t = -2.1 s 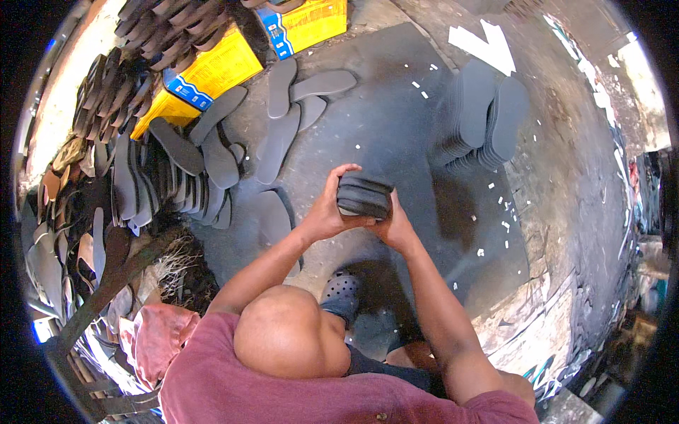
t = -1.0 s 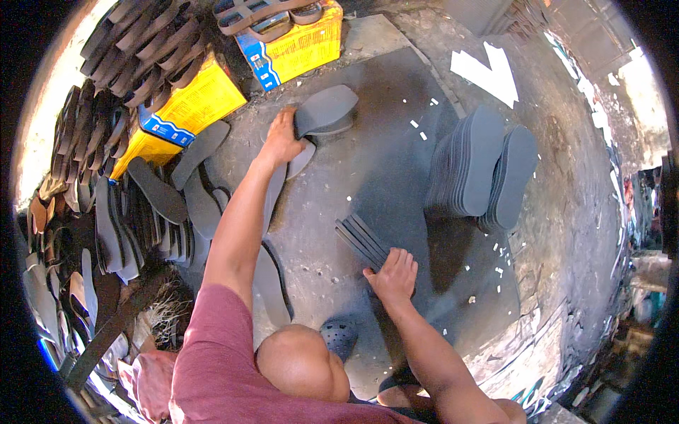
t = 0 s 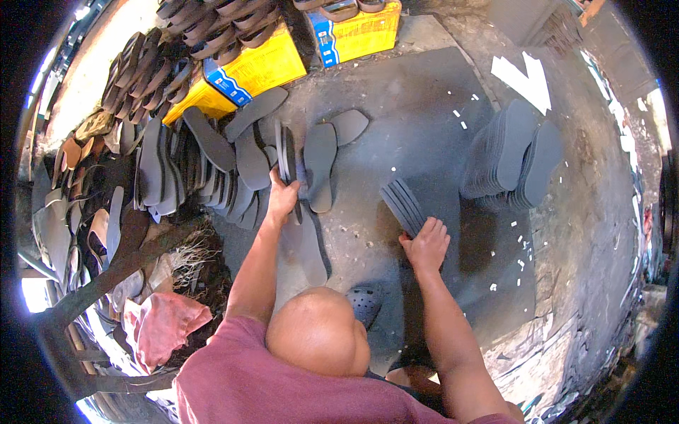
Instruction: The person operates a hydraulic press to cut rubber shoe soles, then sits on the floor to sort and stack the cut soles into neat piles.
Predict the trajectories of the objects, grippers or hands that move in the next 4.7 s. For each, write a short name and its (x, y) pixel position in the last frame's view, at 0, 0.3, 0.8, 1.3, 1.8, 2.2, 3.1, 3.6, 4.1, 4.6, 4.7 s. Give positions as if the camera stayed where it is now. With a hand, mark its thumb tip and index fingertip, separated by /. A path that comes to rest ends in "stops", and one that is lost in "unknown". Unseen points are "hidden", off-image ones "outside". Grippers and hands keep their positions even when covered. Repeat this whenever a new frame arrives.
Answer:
small bundle of grey rubber soles: (405, 208) (402, 206) (406, 207) (406, 208) (405, 207) (405, 211) (435, 214) (558, 158) (543, 158) (553, 155) (553, 155)
small bundle of grey rubber soles: (284, 154) (313, 151) (303, 213) (259, 224) (334, 125) (348, 139) (354, 182) (514, 117) (524, 138) (541, 120) (541, 123)
left hand: (299, 183)/(279, 165) (331, 187)/(301, 158) (328, 252)/(293, 223) (292, 246)/(256, 236) (328, 168)/(307, 131) (343, 156)/(315, 131) (338, 211)/(318, 187) (510, 116)/(472, 107) (521, 131)/(488, 133) (507, 94)/(476, 92) (515, 104)/(484, 97)
right hand: (403, 236)/(428, 221) (402, 236)/(428, 220) (405, 236)/(430, 222) (405, 235)/(431, 221) (403, 236)/(429, 222) (403, 239)/(428, 224) (417, 239)/(444, 228) (562, 154)/(551, 164) (546, 150)/(547, 167) (507, 130)/(531, 124) (508, 130)/(530, 126)

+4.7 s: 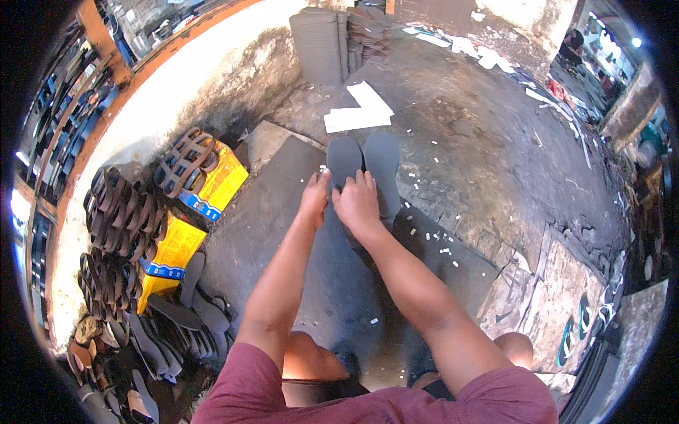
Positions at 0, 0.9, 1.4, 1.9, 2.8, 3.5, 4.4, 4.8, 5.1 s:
tall double stack of grey soles: (366, 196) (364, 188) (362, 184) (345, 160) (330, 171) stops
thick bundle of grey rubber soles: hidden hidden hidden hidden (154, 350) (173, 334) (163, 345) (160, 344) (168, 302)
left hand: (327, 167)/(314, 173) (331, 203)/(347, 208) (331, 208)/(349, 208) (317, 180)/(337, 187) (233, 372)/(214, 372) (152, 327)/(141, 340) (157, 336)/(148, 345) (150, 342)/(149, 345) (163, 321)/(153, 309)
right hand: (337, 188)/(353, 168) (397, 205)/(383, 210) (378, 216)/(370, 215) (371, 193)/(364, 192) (339, 247)/(341, 234) (347, 262)/(342, 241) (175, 321)/(188, 323) (158, 314)/(162, 335) (174, 292)/(164, 299)

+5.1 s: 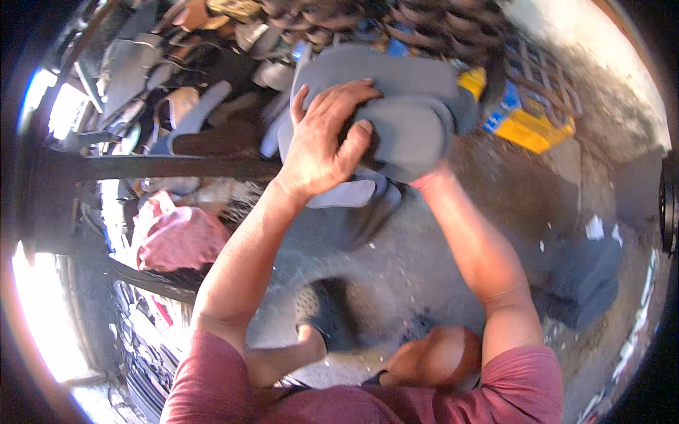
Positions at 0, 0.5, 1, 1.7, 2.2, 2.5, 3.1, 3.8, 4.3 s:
thick bundle of grey rubber soles: (382, 114) (438, 247) (430, 239) (411, 253) (441, 246) (478, 242) (468, 237) (461, 241) (458, 233)
left hand: (363, 129)/(369, 100) (432, 270)/(426, 251) (442, 273)/(413, 243) (412, 261)/(381, 241) (442, 273)/(417, 239) (453, 278)/(444, 232) (455, 264)/(435, 235) (447, 264)/(444, 225) (448, 257)/(433, 229)
right hand: (408, 124)/(381, 105) (466, 262)/(468, 253) (482, 263)/(511, 252) (434, 259)/(445, 260) (443, 257)/(464, 249) (453, 280)/(491, 251) (461, 261)/(479, 253) (462, 268)/(489, 245) (460, 254)/(477, 246)

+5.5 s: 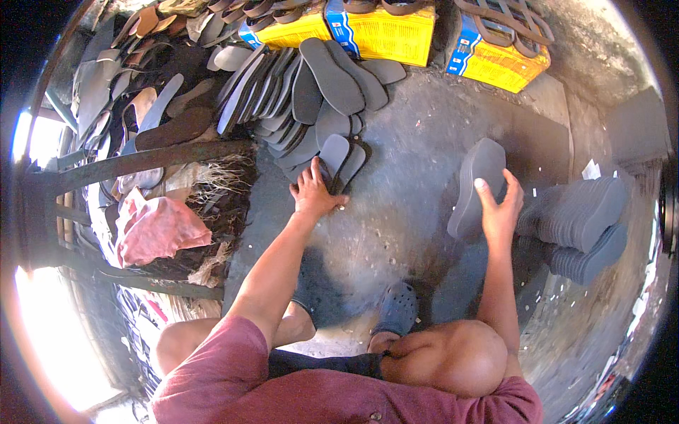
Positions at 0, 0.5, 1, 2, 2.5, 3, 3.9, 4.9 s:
bundle of grey rubber soles: (333, 164) (356, 206) (377, 188) (386, 161) (392, 165) (367, 216) (385, 205) (497, 175)
left hand: (344, 200)/(314, 159) (378, 198)/(380, 158) (337, 87)/(351, 70) (352, 92)/(354, 75) (336, 114)/(310, 98) (367, 147)/(337, 120) (380, 183)/(379, 152) (222, 86)/(207, 57)
right hand: (474, 185)/(502, 172) (377, 234)/(387, 209) (381, 220)/(399, 207) (391, 204)/(415, 188) (394, 204)/(422, 172) (388, 249)/(394, 213) (375, 233)/(407, 185) (490, 172)/(491, 181)

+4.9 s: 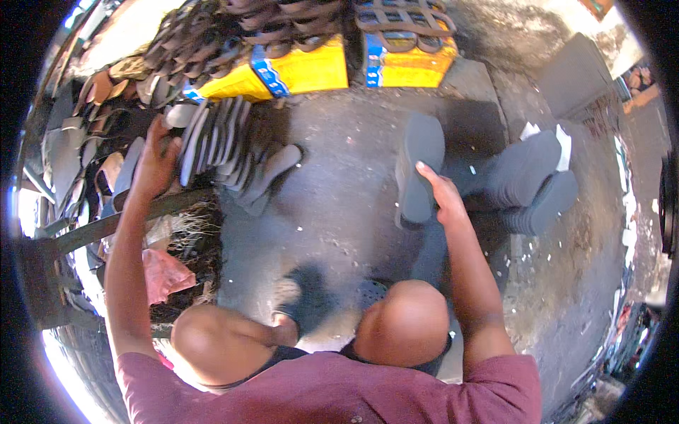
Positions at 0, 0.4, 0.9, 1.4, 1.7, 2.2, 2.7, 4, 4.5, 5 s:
bundle of grey rubber soles: (422, 166) (404, 168) stops
bundle of grey rubber soles: (204, 138) (209, 127) (219, 121) (236, 123) (311, 191) (319, 197) (321, 195) (324, 186) (328, 181) (412, 156)
left hand: (180, 144)/(163, 120) (223, 135)/(189, 123) (226, 132)/(202, 108) (237, 158)/(212, 102) (292, 236)/(308, 200) (327, 205)/(297, 190) (307, 204)/(312, 189) (317, 213)/(312, 182) (323, 214)/(315, 197) (272, 177)/(263, 160)
right hand: (418, 166)/(426, 173) (442, 162)/(476, 150) (386, 233)/(399, 194) (327, 202)/(326, 193) (345, 175)/(338, 167) (333, 206)/(354, 195) (346, 204)/(368, 196) (321, 210)/(351, 185) (319, 206)/(356, 195) (465, 158)/(457, 160)

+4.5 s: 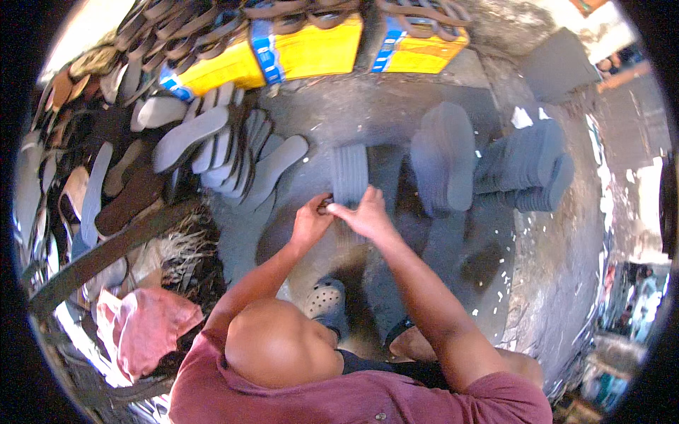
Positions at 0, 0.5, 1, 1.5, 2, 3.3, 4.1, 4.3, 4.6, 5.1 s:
bundle of grey rubber soles: (350, 175) (493, 147) (473, 144) stops
grey rubber sole: (191, 138) (191, 138) (193, 131) (229, 137) (350, 197) (367, 185) (363, 196) (369, 175) (278, 197) (272, 243)
loose bunch of grey rubber soles: (249, 164) (249, 164) (249, 164) (249, 164) (249, 164) (251, 149) (265, 181) (274, 211) (277, 244) (292, 221)
left hand: (341, 212)/(326, 195) (285, 176)/(268, 157) (206, 147)/(175, 125) (233, 170)/(218, 131) (198, 146)/(182, 132) (228, 118)/(200, 112) (264, 213)/(263, 152) (280, 257)/(283, 200) (293, 280)/(283, 267) (266, 239)/(258, 243)
right hand: (334, 204)/(369, 188) (500, 145)/(482, 145) (517, 140)/(523, 137) (364, 185)/(375, 151) (360, 222)/(375, 206) (377, 212)/(386, 207) (383, 203)/(389, 197) (383, 186)/(389, 179) (305, 203)/(312, 191) (306, 218)/(316, 204)

